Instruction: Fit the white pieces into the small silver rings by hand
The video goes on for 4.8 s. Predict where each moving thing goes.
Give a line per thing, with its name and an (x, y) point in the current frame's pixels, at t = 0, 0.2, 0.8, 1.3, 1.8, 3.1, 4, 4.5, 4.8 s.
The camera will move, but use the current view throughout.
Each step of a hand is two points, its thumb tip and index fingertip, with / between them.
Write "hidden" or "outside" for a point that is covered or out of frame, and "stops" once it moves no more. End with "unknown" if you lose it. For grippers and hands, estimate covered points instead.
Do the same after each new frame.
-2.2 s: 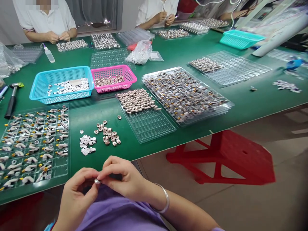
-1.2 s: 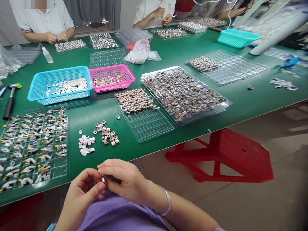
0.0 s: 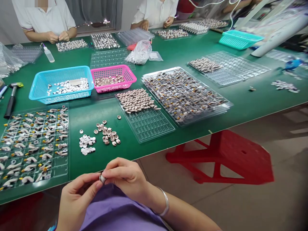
white earbud with silver rim: (103, 178) (103, 180) (104, 184) (104, 185) (105, 185) (105, 187) (104, 188) (105, 190) (106, 193)
left hand: (102, 183)/(100, 177) (101, 186)/(102, 180) (100, 193)/(104, 185) (101, 192)/(105, 187) (101, 193)/(105, 186) (102, 193)/(105, 190) (103, 195)/(104, 189) (103, 197)/(104, 195) (102, 197)/(105, 198)
right hand: (106, 180)/(100, 179) (106, 182)/(101, 181) (110, 185)/(103, 186) (110, 187)/(104, 187) (110, 187)/(106, 186) (109, 188)/(108, 189) (106, 189)/(105, 190) (110, 190)/(110, 196) (110, 192)/(111, 199)

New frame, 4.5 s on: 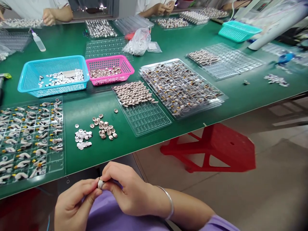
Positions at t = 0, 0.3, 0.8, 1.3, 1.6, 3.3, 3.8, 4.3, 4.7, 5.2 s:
white earbud with silver rim: (101, 184) (102, 187) (103, 189) (103, 189) (105, 194) (154, 96) (149, 96) (147, 100) (150, 100) (150, 100)
left hand: (99, 190)/(100, 189) (98, 191)/(101, 192) (95, 191)/(102, 193) (98, 197)/(103, 191) (98, 198)/(107, 197) unknown
right hand: (105, 184)/(105, 190) (106, 186)/(107, 192) (103, 189)/(106, 193) (109, 189)/(105, 196) (115, 193)/(106, 202) (155, 99)/(150, 102) (145, 98)/(146, 95) (147, 103)/(142, 103) (95, 146)/(89, 150) (92, 154)/(83, 150)

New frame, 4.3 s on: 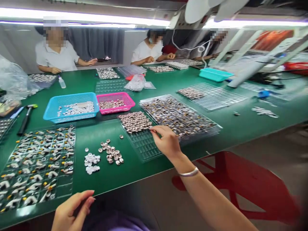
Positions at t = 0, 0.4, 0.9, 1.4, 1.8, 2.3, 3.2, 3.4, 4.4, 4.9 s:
white earbud shell with stem: hidden hidden (93, 182) (105, 191) (106, 193) (104, 195) (105, 190) (105, 190) (117, 183) (111, 187)
small white plastic insert: hidden hidden hidden hidden hidden hidden hidden hidden (94, 166) (98, 175)
left hand: (89, 201)/(93, 194) (66, 150)/(66, 152) (78, 176)/(88, 180) (98, 200)/(105, 192) (100, 202)/(102, 200) (98, 202)/(101, 200) (97, 196)/(100, 196) (97, 196)/(100, 197) (93, 167)/(93, 166) (96, 179)/(98, 173)
right hand: (152, 130)/(147, 131) (106, 170)/(100, 173) (106, 176)/(96, 171) (105, 197)/(102, 183) (111, 195)/(107, 191) (109, 195)/(104, 197) (100, 192)/(105, 193) (100, 192)/(106, 194) (112, 183)/(115, 185) (108, 192)/(110, 191)

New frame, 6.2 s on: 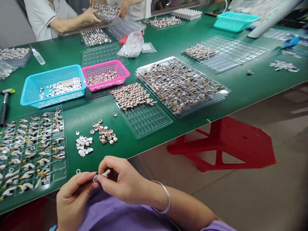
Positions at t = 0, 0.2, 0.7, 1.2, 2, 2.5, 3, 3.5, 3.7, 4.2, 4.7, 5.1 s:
white earbud shell with stem: (100, 176) (100, 176) (99, 177) (100, 180) (120, 150) (112, 151) (110, 162) (109, 170) (110, 168) (109, 165) (108, 168) (108, 170)
small white plastic insert: (95, 179) (95, 179) (94, 179) (95, 182) (116, 152) (107, 152) (105, 163) (104, 171) (105, 169) (105, 167) (104, 170) (103, 173)
small silver ring: hidden hidden hidden hidden (104, 142) (100, 145) (99, 152) (99, 159) (99, 162) (103, 168) (103, 171) (103, 173)
left hand: (97, 182)/(94, 176) (96, 183)/(94, 177) (93, 185)/(89, 176) (94, 186)/(81, 179) (105, 141)/(104, 142) (100, 145)/(102, 141) (97, 158)/(101, 152) (97, 164)/(101, 155) (100, 168)/(102, 158) (104, 174)/(104, 166) (104, 174)/(106, 168) (103, 177)/(105, 171)
right hand: (99, 181)/(103, 180) (99, 180)/(104, 180) (96, 181)/(102, 180) (97, 185)/(99, 184) (119, 151)/(120, 154) (109, 153)/(111, 154) (109, 162)/(108, 163) (109, 174)/(105, 172) (111, 172)/(108, 172) (108, 168)/(112, 170) (109, 171)/(110, 173) (107, 173)/(110, 174)

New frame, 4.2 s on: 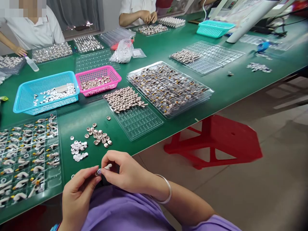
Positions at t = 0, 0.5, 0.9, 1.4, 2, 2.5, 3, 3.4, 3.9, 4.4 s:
white earbud shell with stem: (103, 169) (103, 172) (103, 174) (103, 179) (104, 177) (101, 178) (101, 177) (102, 180) stops
small silver ring: (97, 173) (98, 175) (97, 177) (97, 181) (97, 187) (95, 186) (95, 182) stops
left hand: (99, 178)/(99, 171) (99, 179)/(101, 172) (98, 181)/(100, 175) (96, 185)/(98, 178) (90, 189)/(100, 183) (93, 187)/(98, 180) (92, 185)/(96, 176) (93, 186)/(96, 178) (95, 189)/(94, 179) (96, 190)/(94, 180)
right hand: (103, 172)/(106, 174) (103, 175)/(104, 177) (102, 177)/(104, 178) (103, 180)/(104, 184) (98, 188)/(100, 183) (96, 186)/(98, 182) (94, 183)/(97, 179) (101, 181)/(102, 185) (99, 181)/(100, 184) (98, 185)/(99, 185)

